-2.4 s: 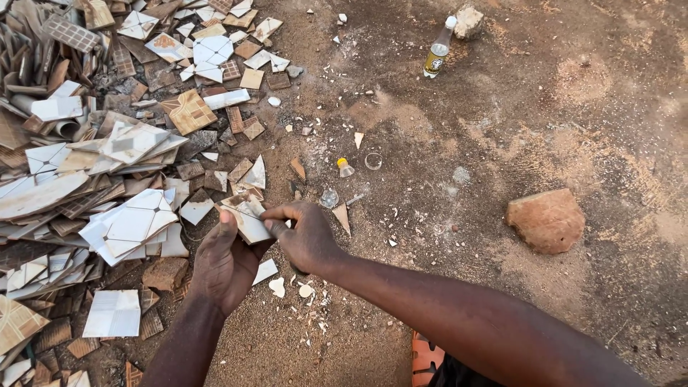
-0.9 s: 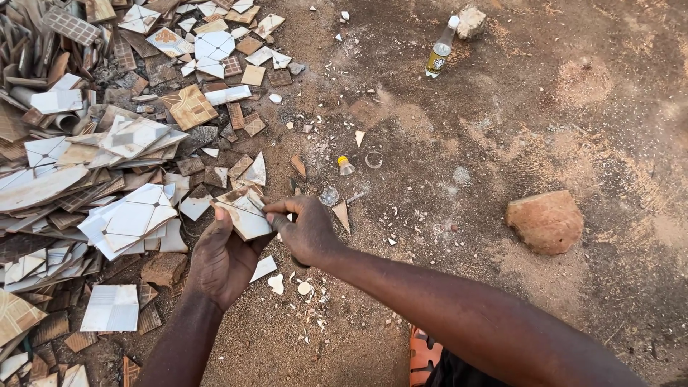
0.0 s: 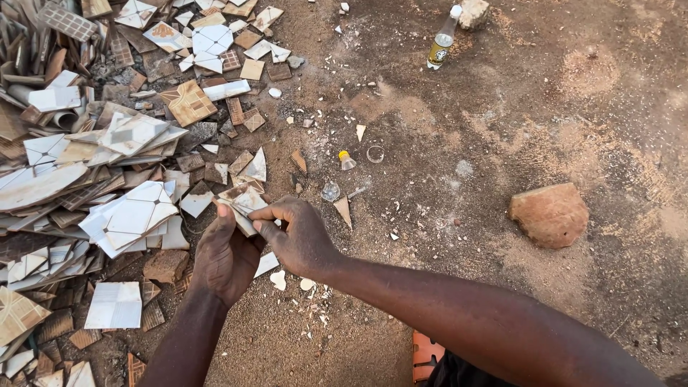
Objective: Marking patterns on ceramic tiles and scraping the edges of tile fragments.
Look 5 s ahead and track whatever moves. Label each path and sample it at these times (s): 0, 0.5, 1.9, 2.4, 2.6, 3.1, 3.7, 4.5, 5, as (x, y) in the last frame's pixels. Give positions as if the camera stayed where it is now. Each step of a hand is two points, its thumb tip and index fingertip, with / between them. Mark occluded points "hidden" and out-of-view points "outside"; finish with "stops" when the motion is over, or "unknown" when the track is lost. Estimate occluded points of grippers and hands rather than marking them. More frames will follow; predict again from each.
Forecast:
right hand: (255, 227)/(253, 221) (265, 220)/(260, 214) (260, 221)/(258, 217) (265, 215)/(261, 211) (261, 219)/(257, 215) (267, 213)/(262, 209) (253, 224)/(251, 220) (260, 217)/(255, 212) (255, 218)/(253, 213)

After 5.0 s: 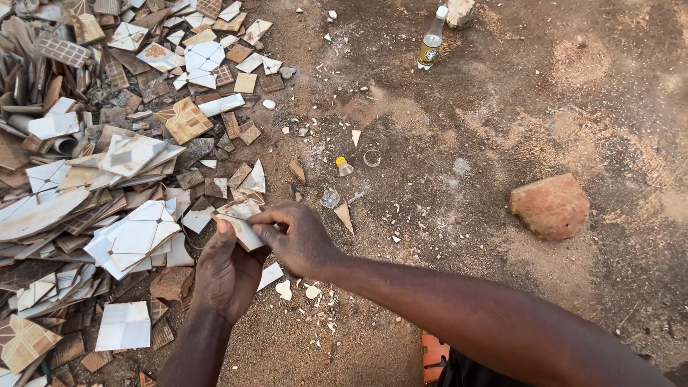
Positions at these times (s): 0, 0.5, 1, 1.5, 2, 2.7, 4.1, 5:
red and black scissors: (265, 228) (279, 226) (279, 225) (279, 225) (277, 227) (267, 228) (286, 229) (275, 225)
right hand: (256, 232)/(254, 226) (270, 220)/(265, 217) (270, 224)/(264, 219) (272, 220)/(264, 215) (269, 225)/(264, 220) (258, 232)/(255, 231) (276, 226)/(269, 220) (270, 223)/(264, 217)

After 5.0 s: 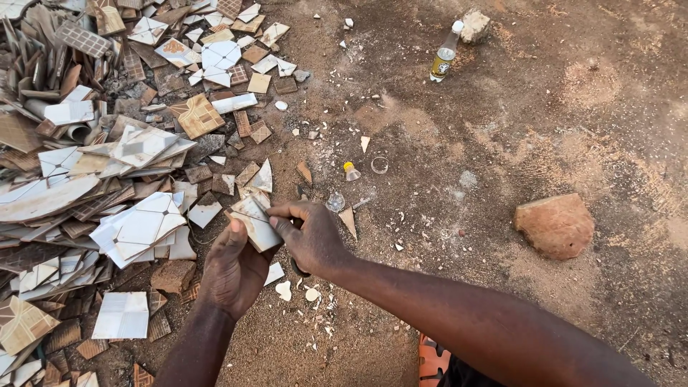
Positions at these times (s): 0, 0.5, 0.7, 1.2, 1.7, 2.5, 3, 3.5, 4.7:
square patterned tile fragment: (256, 223) (262, 224) (222, 239) (139, 322) (126, 318) (119, 325) stops
red and black scissors: (282, 224) (305, 227) (312, 229) (218, 282) (230, 330) (273, 221) (311, 249) (298, 250) (329, 211)
long white tile strip: (273, 273) (273, 273) (273, 273) (273, 273) (273, 273) (273, 273) (266, 284) (273, 244) (269, 202)
left hand: (235, 224)/(257, 215) (252, 222)/(261, 211) (246, 252)/(206, 226) (164, 320)/(116, 327) (150, 310)/(102, 309) (203, 210)/(237, 216) (254, 303)/(247, 278) (272, 269)/(266, 269) (282, 222)/(286, 196)
right hand: (277, 221)/(271, 215) (290, 216)/(285, 209) (300, 209)/(297, 210) (206, 263)/(209, 274) (217, 332)/(219, 333) (261, 224)/(265, 235) (305, 251)/(308, 261) (277, 261)/(279, 264) (319, 189)/(310, 195)

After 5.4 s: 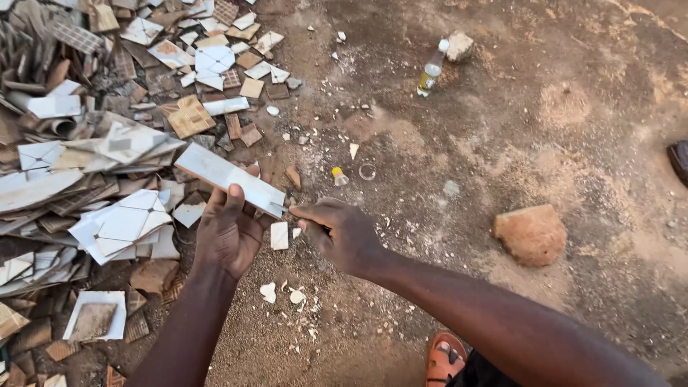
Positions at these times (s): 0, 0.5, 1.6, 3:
red and black scissors: (300, 217) (297, 218) (309, 218) (309, 257)
long white tile strip: (231, 180) (235, 176) (244, 176) (283, 240)
left hand: (239, 187)/(247, 170) (243, 184)/(251, 166) (251, 183)/(258, 163) (288, 245)/(286, 245)
right hand: (304, 220)/(294, 207) (301, 216)/(290, 209) (307, 216)/(302, 210) (296, 271)/(306, 268)

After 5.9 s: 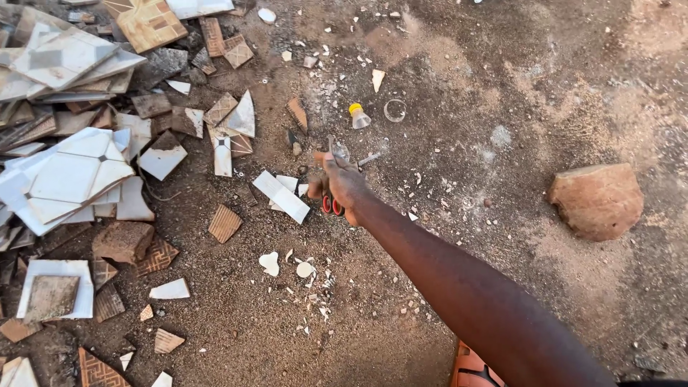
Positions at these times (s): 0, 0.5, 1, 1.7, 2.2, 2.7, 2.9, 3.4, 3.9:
red and black scissors: (331, 187) (320, 206) (311, 209) (296, 198) (348, 175) (338, 181) (364, 185) (309, 154) (297, 134)
long white tile strip: (281, 197) (281, 197) (281, 196) (273, 171) (243, 131) (219, 162) (229, 193) (264, 190) (228, 187)
left hand: outside/(58, 10) (239, 214)/(240, 214) (265, 206)/(266, 207) (253, 178)/(261, 184) (225, 160)/(239, 134) (198, 174)/(220, 143) (196, 193)/(235, 176) (228, 174)/(253, 139) (190, 164)/(227, 148)
right hand: (329, 156)/(315, 160) (308, 211)/(318, 206) (298, 222)/(308, 207) (281, 200)/(291, 206) (318, 227)/(301, 188) (337, 182)/(330, 187) (352, 174)/(342, 183) (313, 172)/(306, 166) (300, 151)/(292, 146)

